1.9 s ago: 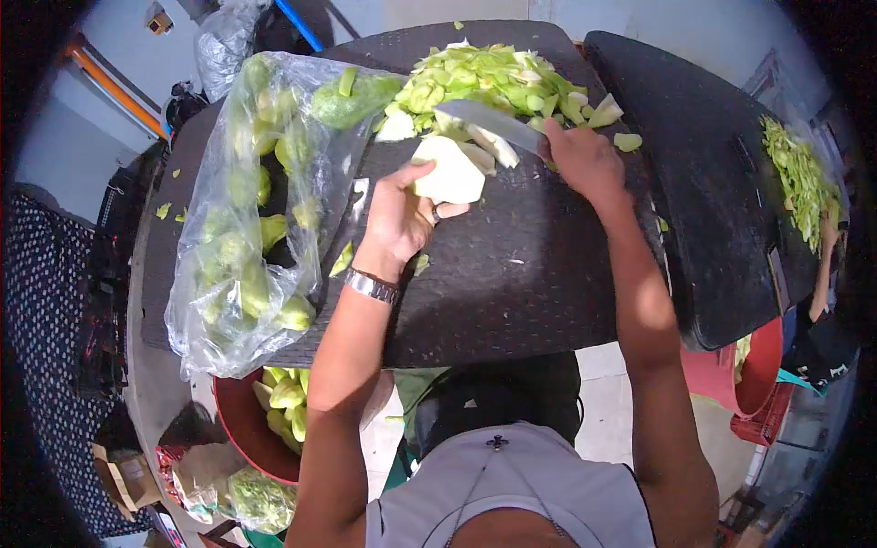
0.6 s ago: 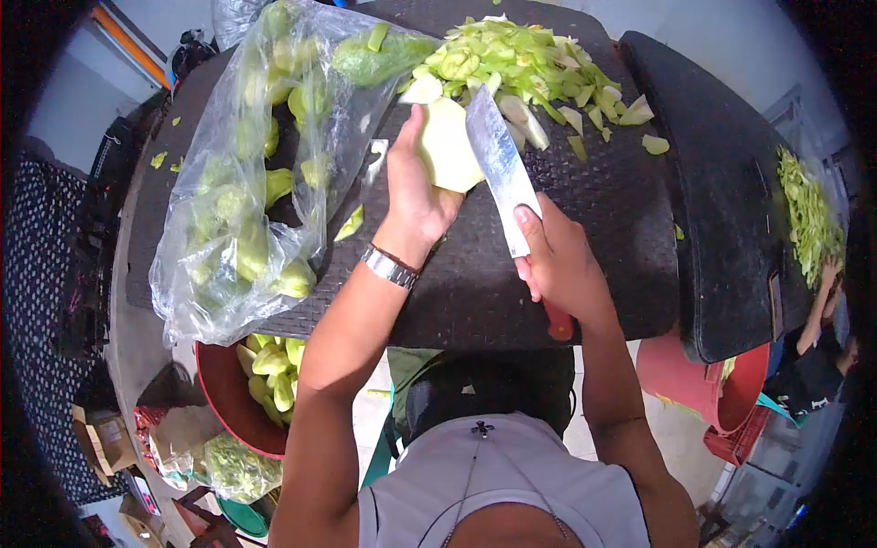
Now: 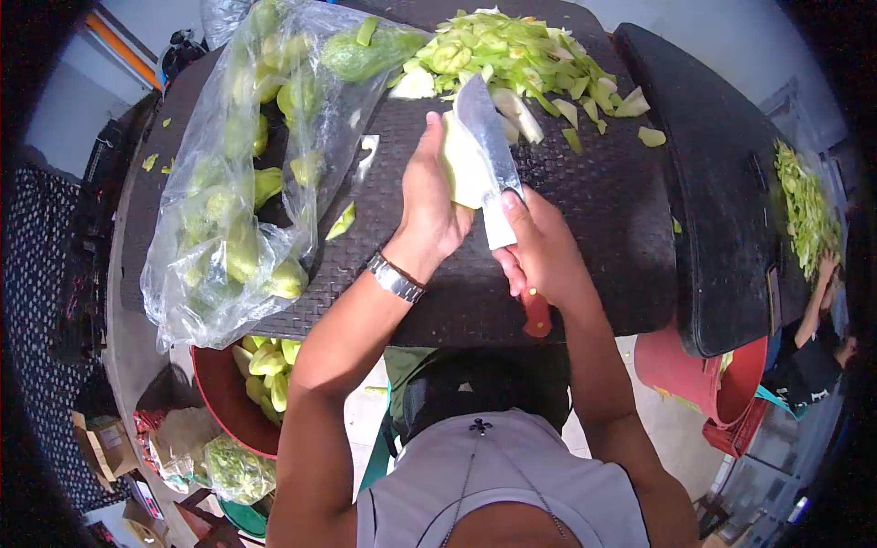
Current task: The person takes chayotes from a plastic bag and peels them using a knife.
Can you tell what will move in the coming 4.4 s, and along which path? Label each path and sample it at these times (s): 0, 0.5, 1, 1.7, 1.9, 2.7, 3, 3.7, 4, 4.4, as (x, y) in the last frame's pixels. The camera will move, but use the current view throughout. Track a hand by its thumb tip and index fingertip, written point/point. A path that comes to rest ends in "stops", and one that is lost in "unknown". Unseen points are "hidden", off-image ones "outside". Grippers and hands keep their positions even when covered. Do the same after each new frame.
large knife with red handle: (496, 171) (520, 141) (418, 182) (450, 142) (489, 122) (501, 93) (501, 100) (515, 98) (521, 79) (507, 100)
peeled pale chayote half: (463, 162) (450, 145) (421, 136) (426, 146) (427, 141) (208, 427) hidden hidden hidden hidden
whole green chayote: hidden hidden hidden hidden hidden hidden hidden (220, 170) (221, 110) (440, 129)
left hand: (433, 115)/(479, 114) (403, 103)/(468, 105) (356, 114)/(430, 102) (368, 112)/(440, 113) (384, 102)/(438, 112) (103, 373)/(88, 359) (318, 172)/(312, 152) (247, 207)/(232, 187) (234, 124)/(232, 114) (476, 149)/(454, 109)
right hand: (506, 201)/(494, 220) (519, 169)/(503, 182) (446, 220)/(492, 221) (477, 149)/(469, 219) (514, 123)/(492, 189) (525, 133)/(537, 159) (520, 149)/(539, 156) (522, 150)/(543, 158) (529, 139)/(549, 152) (523, 158)/(552, 151)

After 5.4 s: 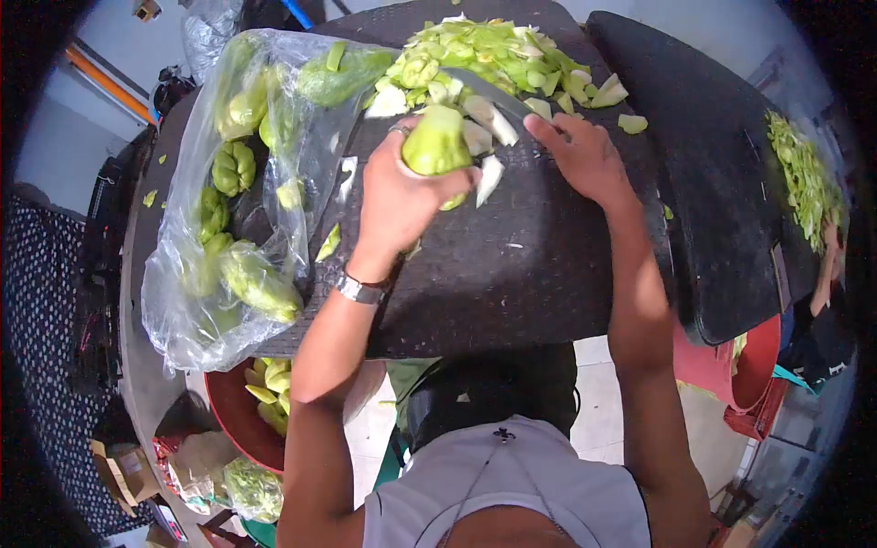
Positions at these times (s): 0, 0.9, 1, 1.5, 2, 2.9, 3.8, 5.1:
large knife with red handle: (500, 100) (476, 100) (462, 112) (434, 158) (466, 145) (501, 91) (454, 169) (480, 87)
whole green chayote: (437, 151) (417, 138) (421, 145) (439, 140) (431, 144) (435, 147) (458, 159) (397, 132)
left hand: (472, 168)/(442, 126) (377, 118)/(428, 113) (386, 122)/(435, 118) (446, 176)/(446, 145) (447, 176)/(431, 127) (450, 160)/(449, 136) (466, 217)/(443, 144) (385, 144)/(400, 101)
right hand: (528, 121)/(550, 134) (507, 130)/(531, 153) (496, 142)/(527, 154) (477, 188)/(509, 172) (496, 167)/(530, 151) (534, 113)/(551, 165) (483, 188)/(514, 181) (517, 120)/(537, 152)

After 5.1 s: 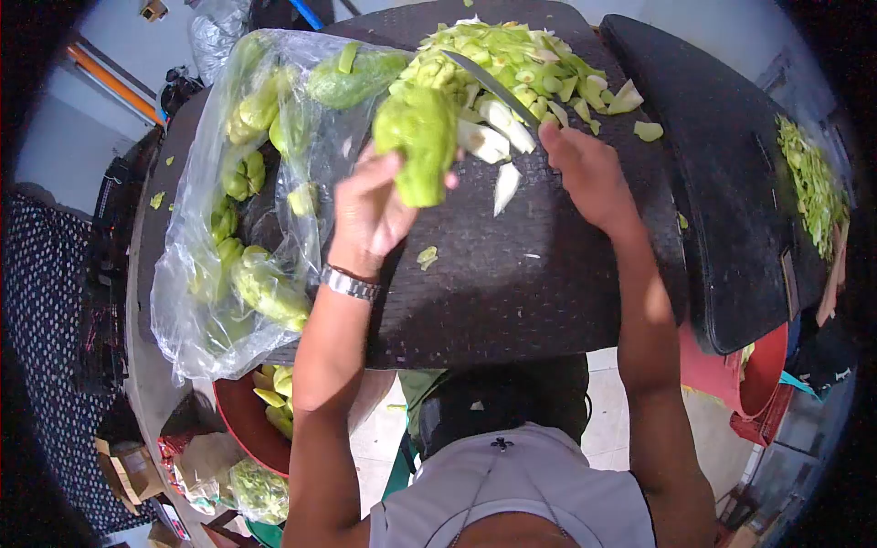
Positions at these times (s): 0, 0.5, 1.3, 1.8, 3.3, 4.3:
large knife with red handle: (500, 93) (436, 203) (465, 153) (511, 114) (357, 224) (421, 204)
whole green chayote: (417, 140) (459, 163) (440, 157) (460, 163) (465, 174) (449, 165)
left hand: (406, 153)/(418, 107) (493, 193)/(442, 135) (475, 198)/(443, 140) (490, 204)/(445, 138) (436, 143)/(471, 154) (411, 138)/(468, 136)
right hand: (538, 129)/(556, 161) (485, 224)/(519, 193) (506, 184)/(535, 167) (536, 140)/(570, 152) (422, 260)/(444, 222) (466, 240)/(507, 192)

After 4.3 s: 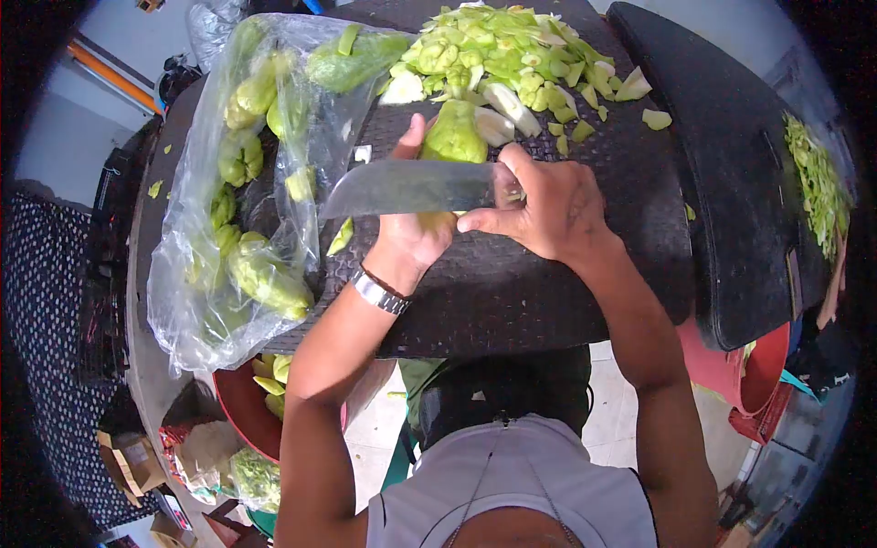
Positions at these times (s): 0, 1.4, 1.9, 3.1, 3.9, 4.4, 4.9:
large knife with red handle: (422, 188) (426, 179) (493, 92) (424, 187) (415, 182) (418, 173) (421, 174)
left hand: (413, 120)/(472, 118) (415, 123)/(468, 123) (410, 128)/(486, 135) (390, 115)/(440, 111) (410, 120)/(459, 123) (409, 125)/(442, 124) (401, 131)/(435, 125)
right hand: (469, 226)/(512, 177) (481, 208)/(517, 175) (521, 128)/(555, 138) (473, 205)/(513, 168) (456, 215)/(501, 185) (458, 216)/(508, 191) (459, 211)/(506, 180)

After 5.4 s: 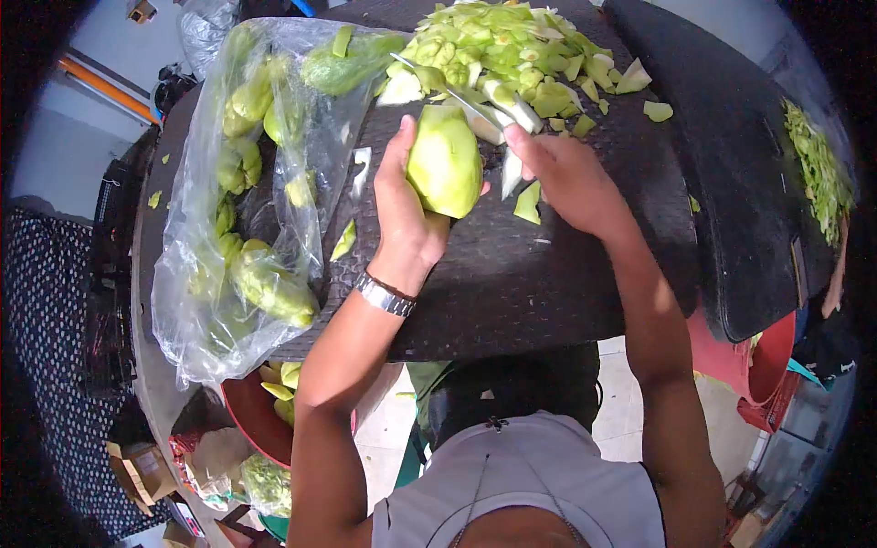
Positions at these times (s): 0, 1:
large knife with red handle: (463, 101) (541, 130)
right hand: (507, 140)/(531, 173) (565, 99)/(509, 162)

